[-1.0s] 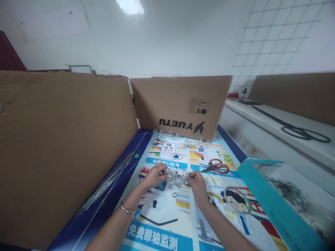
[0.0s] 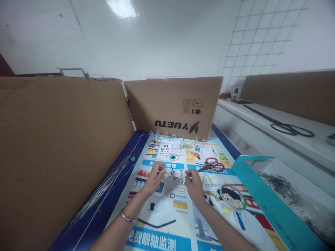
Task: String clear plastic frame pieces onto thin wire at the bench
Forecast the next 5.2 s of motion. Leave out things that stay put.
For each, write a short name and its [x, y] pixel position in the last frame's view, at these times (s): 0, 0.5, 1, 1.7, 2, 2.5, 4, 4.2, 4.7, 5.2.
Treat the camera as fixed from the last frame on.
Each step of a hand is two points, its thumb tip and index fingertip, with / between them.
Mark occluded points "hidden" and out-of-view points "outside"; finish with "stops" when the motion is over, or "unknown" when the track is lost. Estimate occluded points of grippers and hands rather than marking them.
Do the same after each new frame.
wire-strung clear plastic frame pieces: [174, 175] [173, 179] [171, 177] [162, 177] [162, 180] [162, 183] [163, 185] [162, 185] [165, 184] [167, 184]
left hand: [164, 169]/[164, 172] [165, 170]/[167, 175] [159, 166]/[163, 169] [149, 160]/[153, 164] [149, 161]/[153, 165] [152, 163]/[156, 168] [153, 165]/[154, 174] [154, 165]/[153, 174] [156, 166]/[155, 174] [159, 168]/[158, 176]
right hand: [187, 180]/[186, 174] [184, 183]/[182, 176] [183, 183]/[181, 174] [177, 188]/[176, 176] [180, 183]/[171, 175] [173, 192]/[168, 179] [175, 190]/[170, 185] [175, 190]/[169, 185] [175, 181]/[175, 190] [179, 177]/[175, 184]

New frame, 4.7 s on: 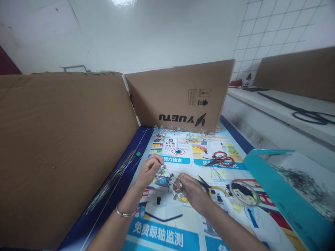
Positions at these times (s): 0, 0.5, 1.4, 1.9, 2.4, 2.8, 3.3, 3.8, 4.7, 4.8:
wire-strung clear plastic frame pieces: [170, 181] [173, 180] [169, 172] [171, 172] [169, 171] [170, 173] [169, 173] [174, 168] [178, 170] [178, 170]
left hand: [160, 162]/[160, 170] [164, 164]/[163, 172] [157, 157]/[160, 161] [160, 160]/[163, 163] unknown
right hand: [181, 178]/[181, 187] [184, 173]/[181, 180] [183, 175]/[183, 169] [181, 175]/[181, 170] [183, 175]/[184, 174] [183, 177]/[183, 177] [180, 176]/[182, 178] [188, 170]/[187, 172] [191, 167]/[191, 167] [191, 167]/[191, 167]

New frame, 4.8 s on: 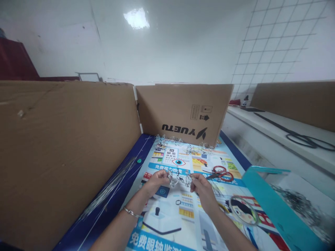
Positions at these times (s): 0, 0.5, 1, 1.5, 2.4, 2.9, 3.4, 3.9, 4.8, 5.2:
left hand: [170, 179]/[165, 179] [164, 180]/[159, 176] [167, 180]/[162, 176] [163, 178]/[159, 174] [175, 189]/[172, 187] [172, 181]/[168, 180] [168, 174]/[166, 176] [170, 174]/[168, 177] [170, 179]/[168, 177] [169, 181]/[165, 178]
right hand: [193, 177]/[192, 178] [192, 180]/[192, 180] [190, 179]/[191, 179] [190, 180]/[191, 180] [188, 186]/[184, 184] [187, 183]/[187, 184] [190, 180]/[190, 182] [189, 181]/[188, 180] [185, 183]/[184, 182] [186, 184]/[187, 188]

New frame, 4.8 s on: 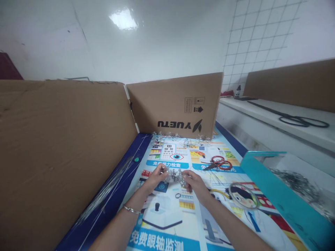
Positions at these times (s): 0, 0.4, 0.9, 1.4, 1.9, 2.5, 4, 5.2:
wire-strung clear plastic frame pieces: [175, 177] [174, 177] [170, 178] [171, 174] [171, 176] stops
left hand: [168, 173]/[166, 172] [166, 175]/[162, 173] [159, 179]/[156, 174] [155, 175]/[157, 173] [155, 178]/[157, 177] [154, 178]/[155, 179] [157, 183]/[156, 179] [158, 182]/[160, 178]
right hand: [183, 176]/[182, 175] [184, 176]/[186, 180] [185, 179]/[189, 180] [185, 178]/[186, 180] [187, 181]/[185, 183] [188, 184]/[183, 180] [182, 181]/[180, 177] [182, 184]/[177, 177]

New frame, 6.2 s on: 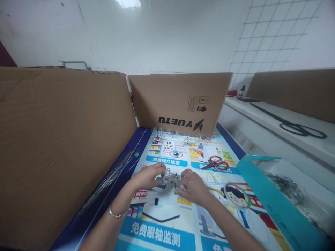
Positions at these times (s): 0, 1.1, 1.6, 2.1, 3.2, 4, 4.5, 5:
wire-strung clear plastic frame pieces: [172, 179] [172, 179] [172, 178] [170, 178] [174, 173] stops
left hand: [161, 181]/[165, 180] [156, 181]/[158, 177] [156, 182]/[158, 177] [157, 182]/[158, 177] [159, 164]/[162, 163] [162, 172]/[163, 165] [163, 174]/[164, 167] [165, 171]/[162, 166]
right hand: [176, 193]/[182, 189] [184, 190]/[180, 175] [184, 186]/[183, 178] [184, 186]/[180, 181] [188, 179]/[191, 178] [190, 178]/[191, 178] stops

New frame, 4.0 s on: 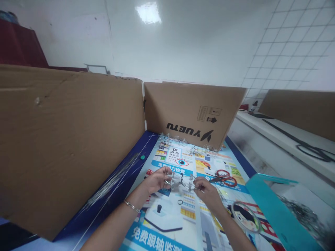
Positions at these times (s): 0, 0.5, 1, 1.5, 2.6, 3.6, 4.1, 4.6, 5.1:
wire-strung clear plastic frame pieces: [182, 182] [182, 183] [182, 181] [179, 182] [179, 181] [185, 182] [189, 182] [186, 183] [185, 181]
left hand: [169, 178]/[170, 172] [170, 181]/[171, 173] [172, 178]/[170, 172] [167, 175]/[163, 171] [169, 178]/[166, 173] [173, 182]/[176, 169] [175, 183]/[176, 174] [176, 180]/[175, 174] [170, 171]/[171, 173]

